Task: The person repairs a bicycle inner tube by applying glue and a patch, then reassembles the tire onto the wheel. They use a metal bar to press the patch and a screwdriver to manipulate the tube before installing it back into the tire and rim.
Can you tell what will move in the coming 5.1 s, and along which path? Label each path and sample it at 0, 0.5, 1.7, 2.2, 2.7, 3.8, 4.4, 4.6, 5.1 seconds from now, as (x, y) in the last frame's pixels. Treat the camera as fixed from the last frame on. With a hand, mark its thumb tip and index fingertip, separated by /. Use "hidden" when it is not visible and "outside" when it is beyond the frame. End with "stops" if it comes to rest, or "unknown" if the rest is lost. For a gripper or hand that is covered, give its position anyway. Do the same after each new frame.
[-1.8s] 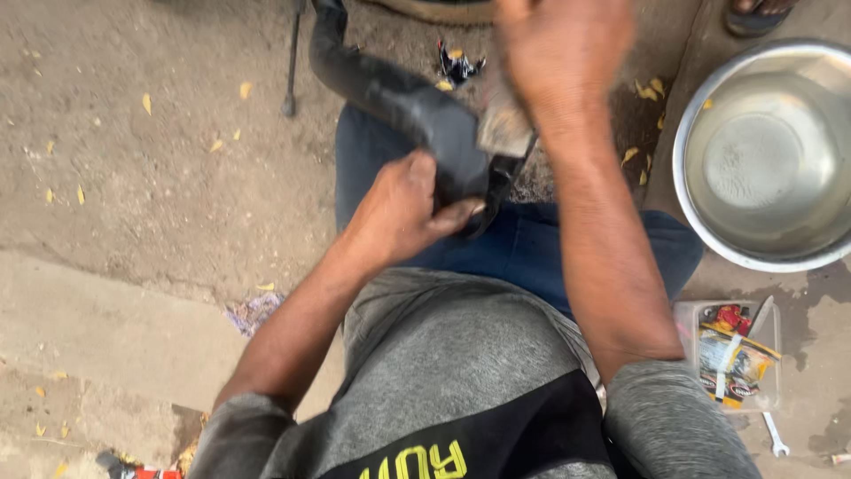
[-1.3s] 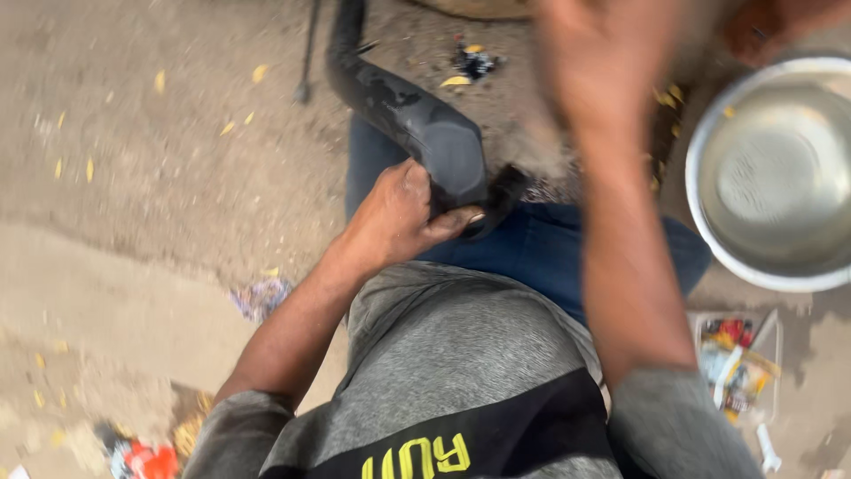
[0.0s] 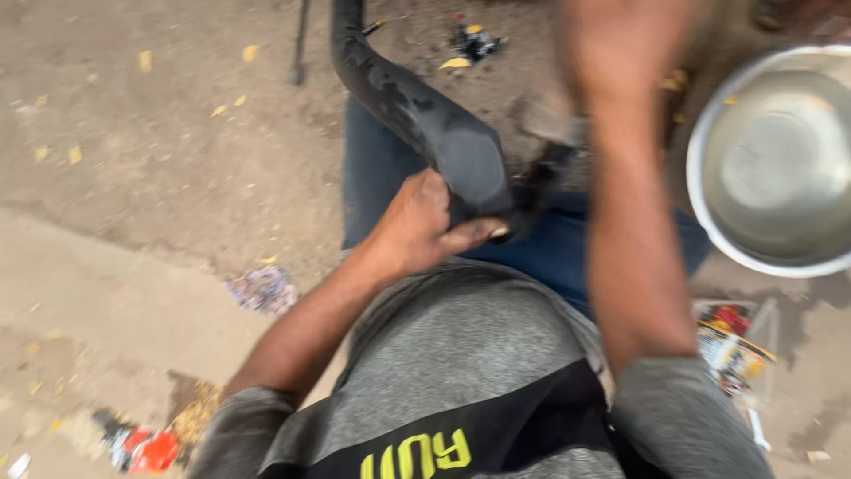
black bicycle inner tube: (465, 157) (520, 178) (655, 173) (596, 143) (597, 180) (591, 179) (593, 189) (595, 190) (602, 181)
flat rectangular abrasive bar: hidden (626, 332) (579, 306) stops
red and yellow glue tube: (727, 318) (727, 318) (727, 318) (727, 318) (727, 318) (727, 318) (734, 328) (756, 335) (833, 332)
yellow patch packet: (731, 359) (731, 359) (731, 359) (731, 359) (731, 359) (707, 352) (717, 362) stops
left hand: (492, 231)/(475, 183) (550, 249)/(541, 205) (588, 229)/(654, 152) (584, 202)/(612, 154) (564, 199)/(588, 164) (550, 200)/(585, 148) (554, 208)/(596, 143) (555, 209)/(598, 142) (555, 201)/(607, 134)

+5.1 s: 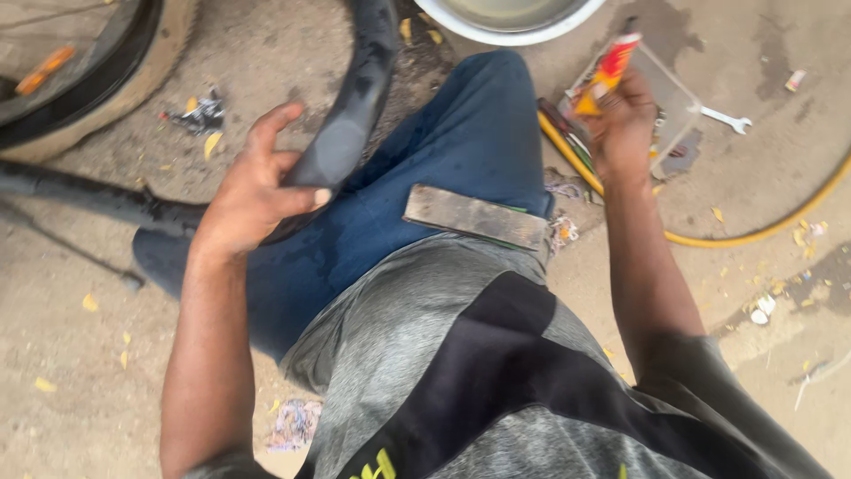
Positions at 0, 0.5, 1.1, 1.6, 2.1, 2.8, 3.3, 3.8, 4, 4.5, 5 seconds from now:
black bicycle inner tube: (336, 144) (344, 161) (255, 124) (218, 162) (245, 142) (243, 143) (241, 150) (244, 152) (243, 153) (239, 156) (239, 158)
red and yellow glue tube: (606, 75) (299, 162) (68, 263) (104, 380) (127, 350) (104, 337) outside outside outside outside outside
small black glue cap: (630, 25) (458, 29) outside (331, 208) (278, 225) (268, 230) hidden hidden hidden hidden hidden
left hand: (318, 203)/(295, 106) (325, 221)/(287, 115) (213, 253)/(244, 230) (218, 278)/(227, 249) (264, 248)/(256, 225) (274, 223)/(262, 227) (250, 239)/(254, 236) (260, 237)/(261, 233) stops
right hand: (597, 86)/(602, 68) (444, 112)/(412, 88) (419, 91)/(391, 70) (372, 245)/(344, 212) (340, 247)/(315, 222) (346, 196)/(332, 169) (405, 88)/(394, 56) (322, 65)/(337, 14) (314, 67)/(325, 15) (312, 70)/(321, 10) (322, 109)/(335, 52)

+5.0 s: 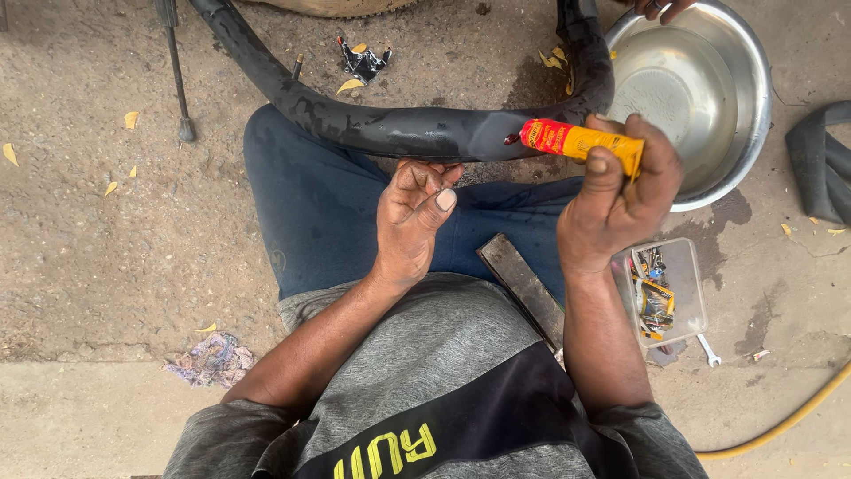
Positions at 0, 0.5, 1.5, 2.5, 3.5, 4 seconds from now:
black bicycle inner tube: (489, 136) (492, 136) (501, 125) (500, 121) (450, 142) (446, 133)
red and yellow glue tube: (580, 144) (592, 150) (524, 181) (477, 213) (512, 228) (488, 208)
small black glue cap: hidden hidden (460, 178) (446, 177) (508, 228) (483, 207)
left hand: (448, 196)/(439, 194) (452, 196)/(444, 189) (450, 184)/(446, 167) (438, 180)/(450, 166) (346, 189)/(379, 141) (347, 186)/(382, 146)
right hand: (602, 154)/(639, 130) (634, 155)/(651, 133) (571, 190)/(569, 174) (502, 204)/(487, 199) (485, 207)/(501, 147) (468, 199)/(472, 138)

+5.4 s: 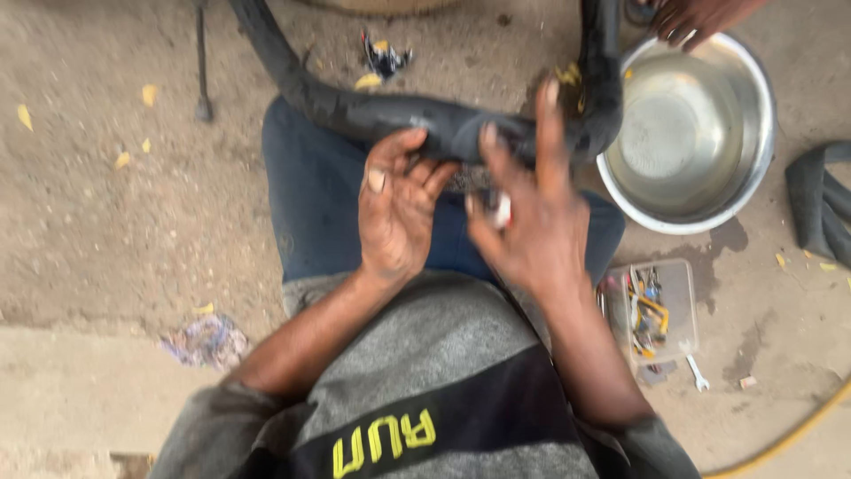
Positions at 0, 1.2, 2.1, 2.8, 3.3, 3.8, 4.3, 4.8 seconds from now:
black bicycle inner tube: (473, 134) (486, 135) (501, 139) (495, 146) (489, 152) stops
red and yellow glue tube: (500, 210) (511, 225) (512, 270) (516, 208) (603, 147) (581, 136) (576, 140) (573, 140)
small black glue cap: (492, 206) (506, 221) (513, 238) (449, 194) hidden hidden hidden hidden
left hand: (381, 176)/(416, 138) (377, 176)/(416, 137) (422, 193)/(435, 164) (443, 200)/(440, 184) (435, 203)/(433, 189) stops
right hand: (486, 204)/(502, 136) (485, 213)/(503, 150) (492, 288)/(488, 240) (546, 227)/(540, 195) (655, 150)/(653, 114) (627, 132)/(623, 102) (610, 140)/(621, 107) (612, 134)/(621, 100)

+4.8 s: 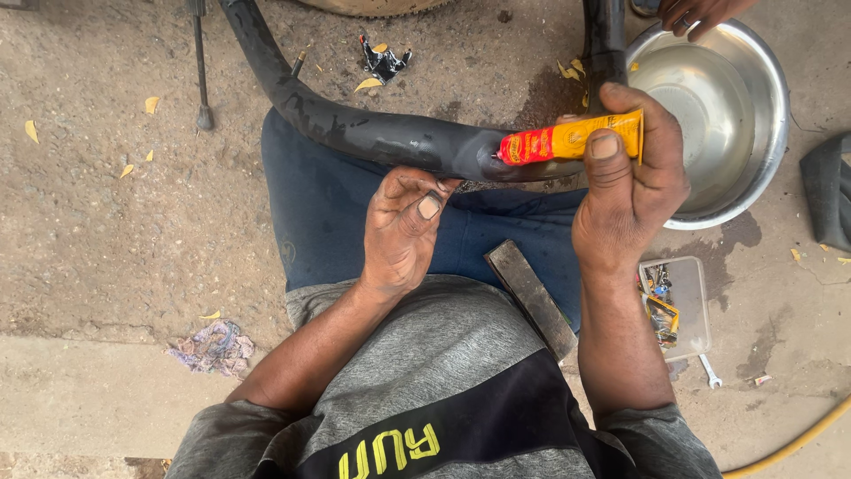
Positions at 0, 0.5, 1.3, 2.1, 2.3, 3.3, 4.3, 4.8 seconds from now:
black bicycle inner tube: (479, 153) (480, 145) (489, 145) (489, 149) (480, 146) (489, 143) (461, 132) (430, 101)
red and yellow glue tube: (569, 141) (580, 175) (448, 244) (509, 229) (495, 234) (510, 240) (569, 240) (757, 320)
small black glue cap: hidden (438, 184) (444, 182) (500, 220) (482, 226) (494, 232) (473, 234) (729, 319)
left hand: (428, 205)/(430, 188) (429, 195)/(431, 171) (422, 189)/(442, 162) (406, 202)/(437, 167) (403, 201)/(433, 164) (399, 196)/(432, 151) (378, 183)/(417, 153) (309, 152)/(375, 134)
right hand: (610, 135)/(619, 99) (604, 180)/(622, 157) (454, 243)/(449, 202) (462, 226)/(508, 139) (460, 233)/(505, 144) (458, 234)/(494, 157) (469, 249)/(498, 182) (707, 302)/(718, 303)

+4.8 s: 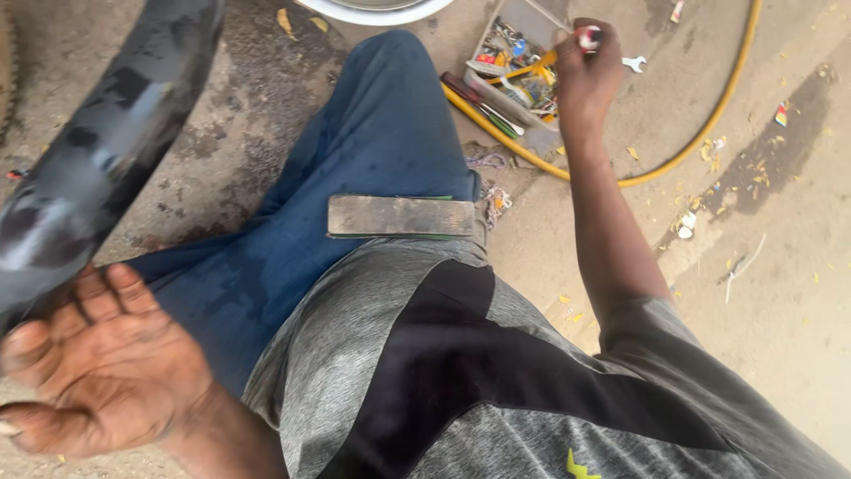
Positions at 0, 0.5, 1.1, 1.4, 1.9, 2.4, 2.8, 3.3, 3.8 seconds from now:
black bicycle inner tube: (47, 233) (30, 254) (43, 211) (49, 178) (5, 246) (24, 253) outside (38, 188) (36, 191)
red and yellow glue tube: (588, 40) (529, 52) (504, 68) stops
yellow patch packet: (528, 84) (528, 84) (520, 105) (516, 90) (516, 90) (541, 119) (529, 82) (523, 85) (523, 85)
left hand: outside/(30, 336) outside/(1, 351) outside (6, 427)/(13, 317) outside outside/(7, 359) outside outside outside
right hand: (560, 40)/(570, 28) (541, 84)/(558, 61) (534, 114)/(534, 104) (603, 85)/(598, 88) (533, 118)/(550, 96) (550, 139)/(556, 126) (547, 106)/(557, 96) (563, 99)/(565, 100) (509, 125)/(509, 105)

